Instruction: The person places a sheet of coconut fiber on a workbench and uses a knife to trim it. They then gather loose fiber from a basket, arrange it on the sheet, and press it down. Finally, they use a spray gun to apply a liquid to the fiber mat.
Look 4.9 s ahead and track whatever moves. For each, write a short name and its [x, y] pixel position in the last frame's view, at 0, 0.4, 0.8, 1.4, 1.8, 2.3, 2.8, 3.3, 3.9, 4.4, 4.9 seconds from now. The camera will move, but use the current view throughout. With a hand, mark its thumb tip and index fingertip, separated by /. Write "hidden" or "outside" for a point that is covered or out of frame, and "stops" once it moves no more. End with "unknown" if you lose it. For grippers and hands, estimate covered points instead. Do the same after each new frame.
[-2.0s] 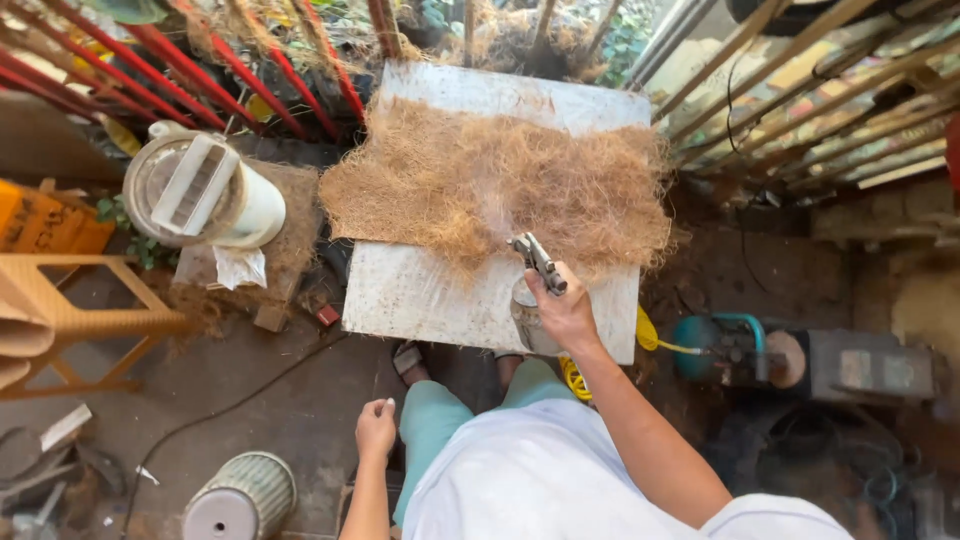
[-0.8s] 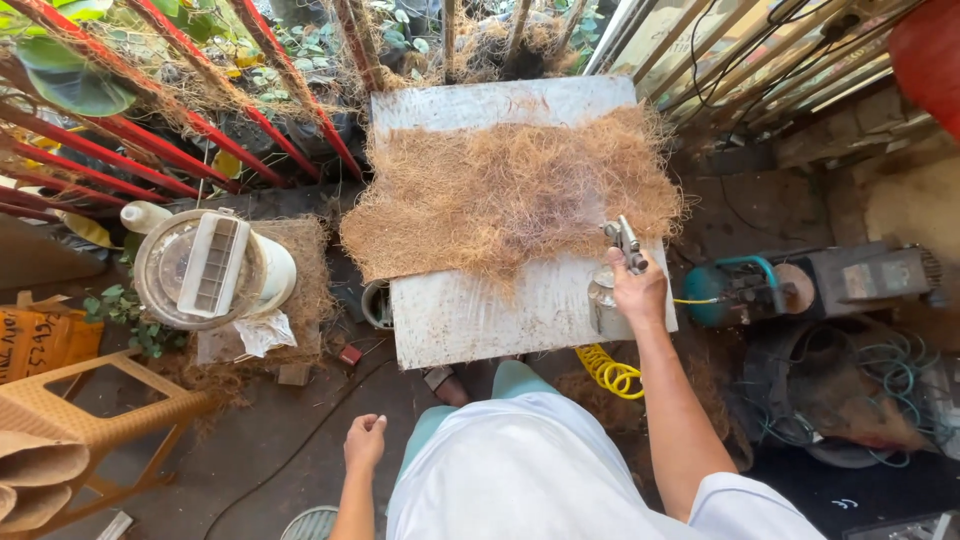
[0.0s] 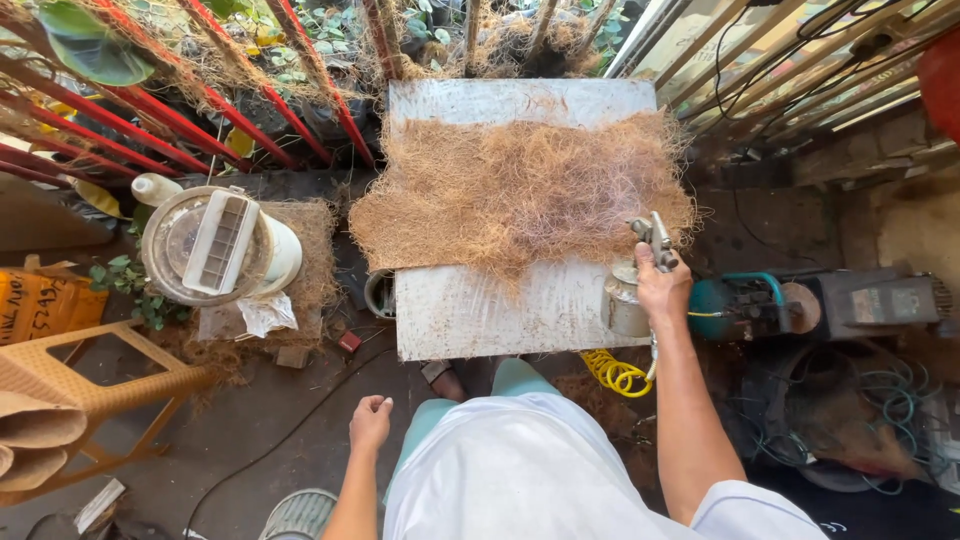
metal spray gun: [641, 270] [580, 267] [532, 295] [535, 260] [559, 236] [634, 230] [672, 275] [573, 312] [545, 269] [566, 229] [630, 228]
left hand: [387, 399]/[384, 401] [380, 408]/[376, 410] [372, 414]/[368, 416] [368, 401]/[364, 402] [364, 416]/[361, 419] [372, 401]/[368, 403] [386, 395]/[381, 397] [393, 383]/[385, 382] [377, 405]/[370, 404] [365, 398]/[362, 400] [365, 398]/[362, 400]
right hand: [640, 243]/[644, 264] [570, 244]/[582, 262] [518, 286]/[529, 294] [520, 247]/[536, 262] [543, 221]/[560, 238] [627, 208]/[637, 224] [668, 250]/[672, 273] [557, 299]/[569, 320] [518, 263]/[538, 282] [550, 219]/[558, 231] [614, 217]/[626, 232]

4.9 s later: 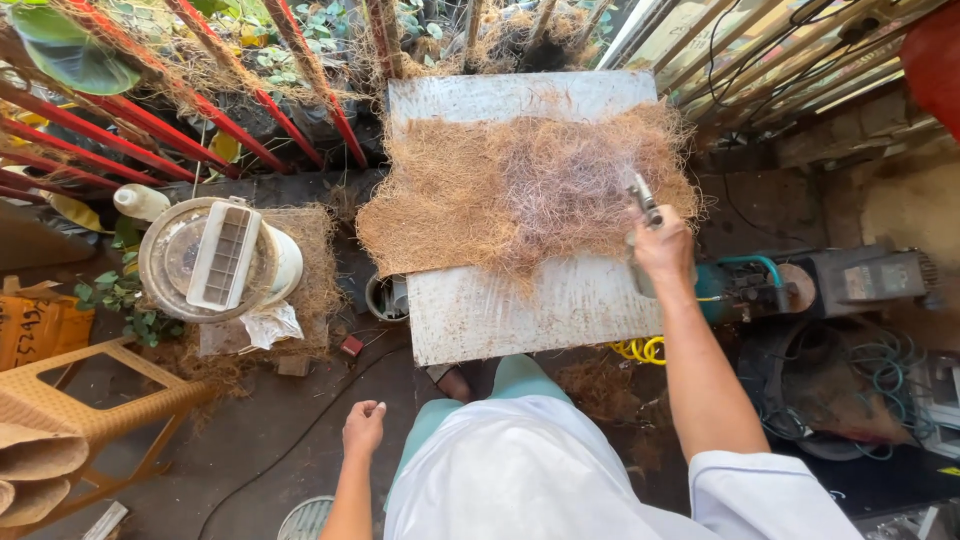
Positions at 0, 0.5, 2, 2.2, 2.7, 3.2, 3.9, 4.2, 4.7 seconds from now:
metal spray gun: [646, 220] [686, 274] [539, 295] [564, 284] [573, 280] [582, 304] [594, 256] [588, 306] [587, 313]
brown coconut fiber mat: [528, 191] [528, 191] [548, 181] [559, 181] [557, 185] [540, 184] [556, 182] [534, 183] [528, 189]
left hand: [380, 403]/[376, 406] [390, 395]/[385, 396] [436, 273]/[431, 266] [449, 285]/[445, 279] [447, 288]/[443, 278] [422, 275]/[412, 264] [426, 291]/[427, 280] [407, 273]/[400, 262] [386, 253]/[374, 249]
right hand: [630, 210]/[642, 225] [677, 255]/[689, 277] [523, 294]/[544, 308] [549, 272]/[564, 294] [564, 267]/[577, 289] [570, 293]/[586, 317] [586, 241]/[595, 261] [572, 290]/[585, 311] [578, 302]/[587, 325]

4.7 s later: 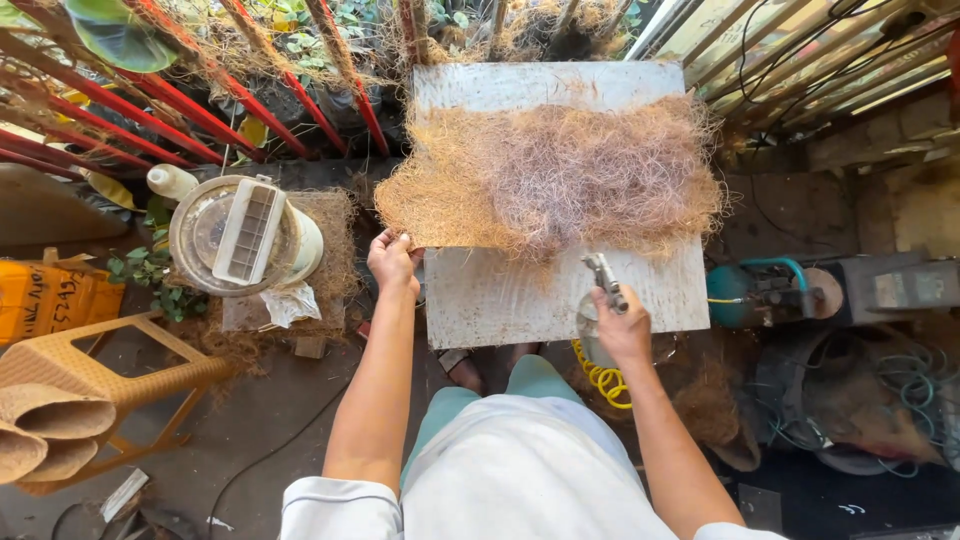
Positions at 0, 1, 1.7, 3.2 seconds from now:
metal spray gun: [602, 300] [633, 213] [680, 286] outside
left hand: [404, 235]/[392, 230] [391, 301]/[367, 296] [401, 317]/[388, 306] [595, 152]/[587, 132]
right hand: [593, 288]/[601, 311] [598, 200]/[619, 221] [673, 265]/[682, 281] outside

